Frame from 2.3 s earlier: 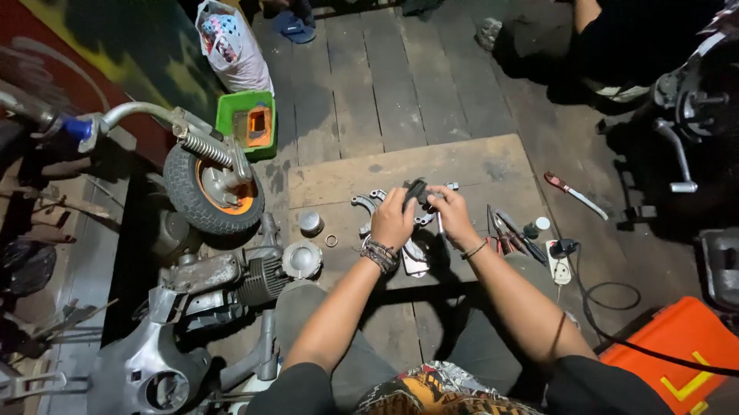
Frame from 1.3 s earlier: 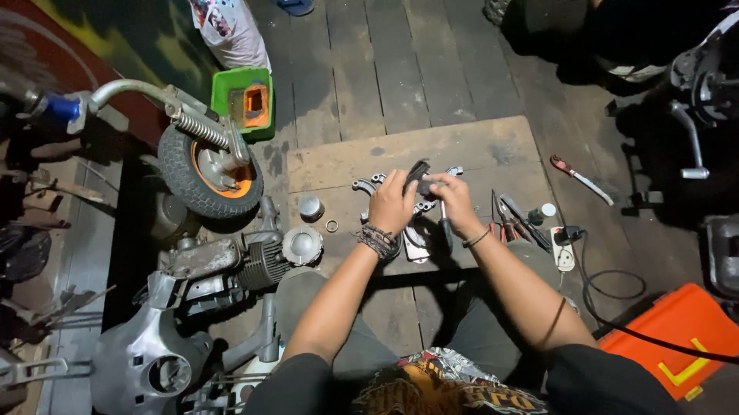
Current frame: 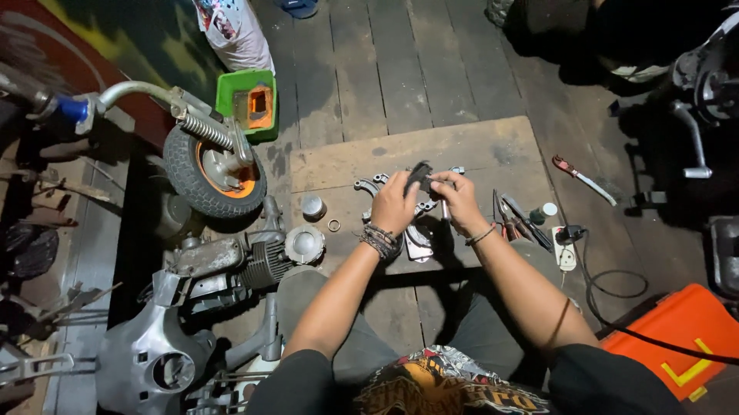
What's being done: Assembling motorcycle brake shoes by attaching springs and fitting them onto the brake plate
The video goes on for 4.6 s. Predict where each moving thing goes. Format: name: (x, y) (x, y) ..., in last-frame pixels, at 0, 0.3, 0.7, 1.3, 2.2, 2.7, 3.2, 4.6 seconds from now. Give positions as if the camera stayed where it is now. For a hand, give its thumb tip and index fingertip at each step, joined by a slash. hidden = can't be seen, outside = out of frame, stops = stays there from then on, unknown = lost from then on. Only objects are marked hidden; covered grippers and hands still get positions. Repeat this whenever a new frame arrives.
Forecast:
curved brake shoe with dark lining: (417, 174) (420, 175) (414, 172) (403, 165) (408, 170) (407, 169) (402, 167) (423, 175)
small dark piece of sandpaper: (427, 184) (429, 188) (424, 190) (420, 185) (423, 181) (417, 195) (419, 186) (430, 188)
left hand: (417, 184)/(414, 183) (421, 184)/(416, 181) (416, 179)/(413, 179) (405, 170)/(403, 172) (408, 175)/(407, 175) (408, 175)/(406, 176) (403, 174)/(402, 176) (420, 184)/(416, 182)
right hand: (432, 184)/(431, 179) (425, 189)/(425, 183) (425, 192)/(422, 185) (430, 187)/(428, 179) (434, 182)/(430, 175) (422, 196)/(419, 188) (431, 187)/(427, 180) (423, 192)/(423, 186)

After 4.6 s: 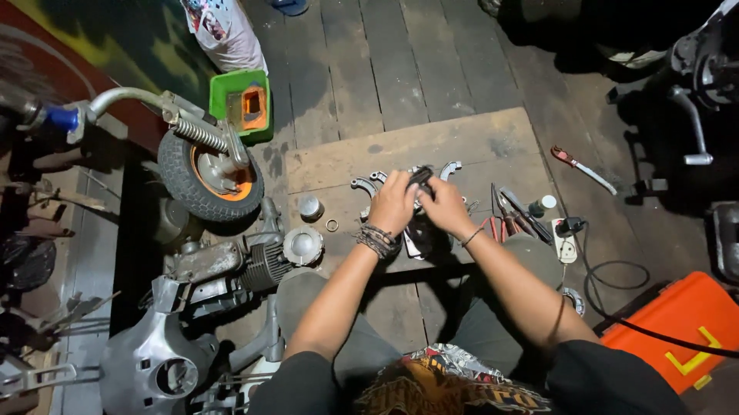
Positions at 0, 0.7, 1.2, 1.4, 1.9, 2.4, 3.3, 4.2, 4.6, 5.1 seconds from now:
curved brake shoe with dark lining: (418, 178) (411, 174) (403, 172) (414, 178) (410, 175) stops
small dark piece of sandpaper: (426, 190) (418, 190) (415, 187) (418, 196) (416, 201) (421, 181) (415, 191) (415, 192) (414, 196) (417, 189)
left hand: (415, 187)/(412, 184) (409, 185)/(403, 184) (402, 182)/(396, 184) (413, 187)/(407, 186) (410, 184)/(403, 188) (402, 181)/(399, 181) stops
right hand: (418, 195)/(419, 187) (412, 198)/(410, 189) (418, 195)/(412, 184) (412, 201)/(412, 197) (408, 207)/(406, 195) (422, 188)/(418, 174) (413, 197)/(409, 183) (415, 198)/(412, 184) (411, 203)/(408, 188) (417, 195)/(414, 182)

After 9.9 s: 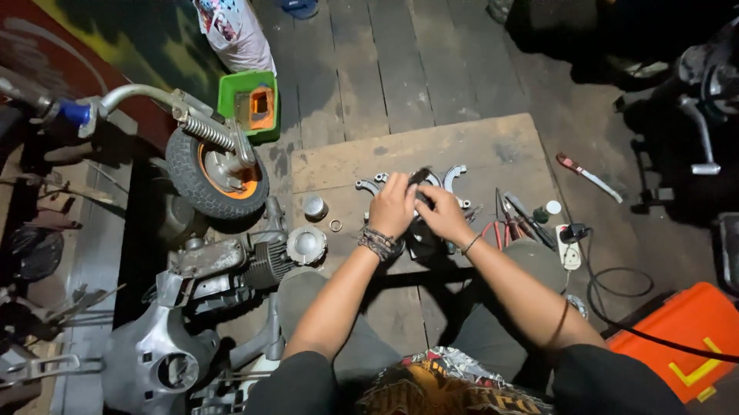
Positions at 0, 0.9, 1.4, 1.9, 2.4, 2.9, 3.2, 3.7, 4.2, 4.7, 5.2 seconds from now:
small dark piece of sandpaper: (421, 198) (428, 184) (422, 188) (418, 196) (425, 187) (419, 198) (423, 190) (419, 199) (423, 190) (421, 194) (420, 198)
right hand: (415, 203)/(414, 191) (425, 192)/(423, 178) (418, 195)/(417, 183) (411, 202)/(409, 188) (421, 194)/(422, 179) (413, 203)/(411, 189) (419, 197)/(420, 184) (411, 205)/(410, 191) (420, 197)/(421, 183) (416, 201)/(416, 186) (412, 204)/(411, 190)

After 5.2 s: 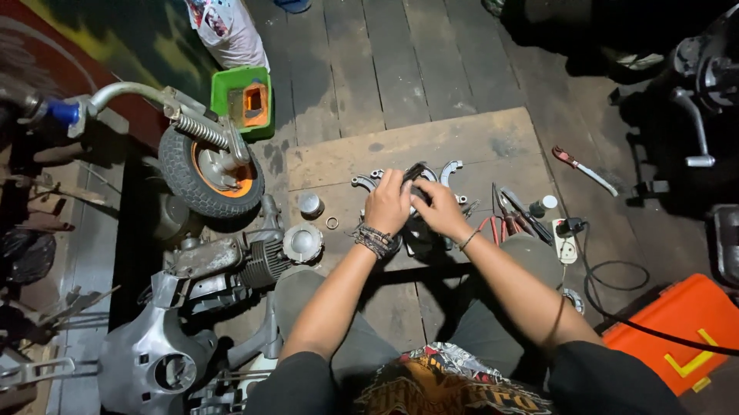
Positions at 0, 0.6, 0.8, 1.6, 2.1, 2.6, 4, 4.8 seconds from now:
small dark piece of sandpaper: (418, 193) (430, 178) (418, 193) (419, 194) (425, 187) (421, 191) (425, 184) (422, 189)
right hand: (411, 199)/(410, 185) (426, 185)/(424, 170) (410, 200)/(411, 185) (414, 201)/(413, 185) (422, 194)/(422, 179) (418, 197)/(419, 184) (424, 192)/(423, 178) (415, 194)/(415, 184)

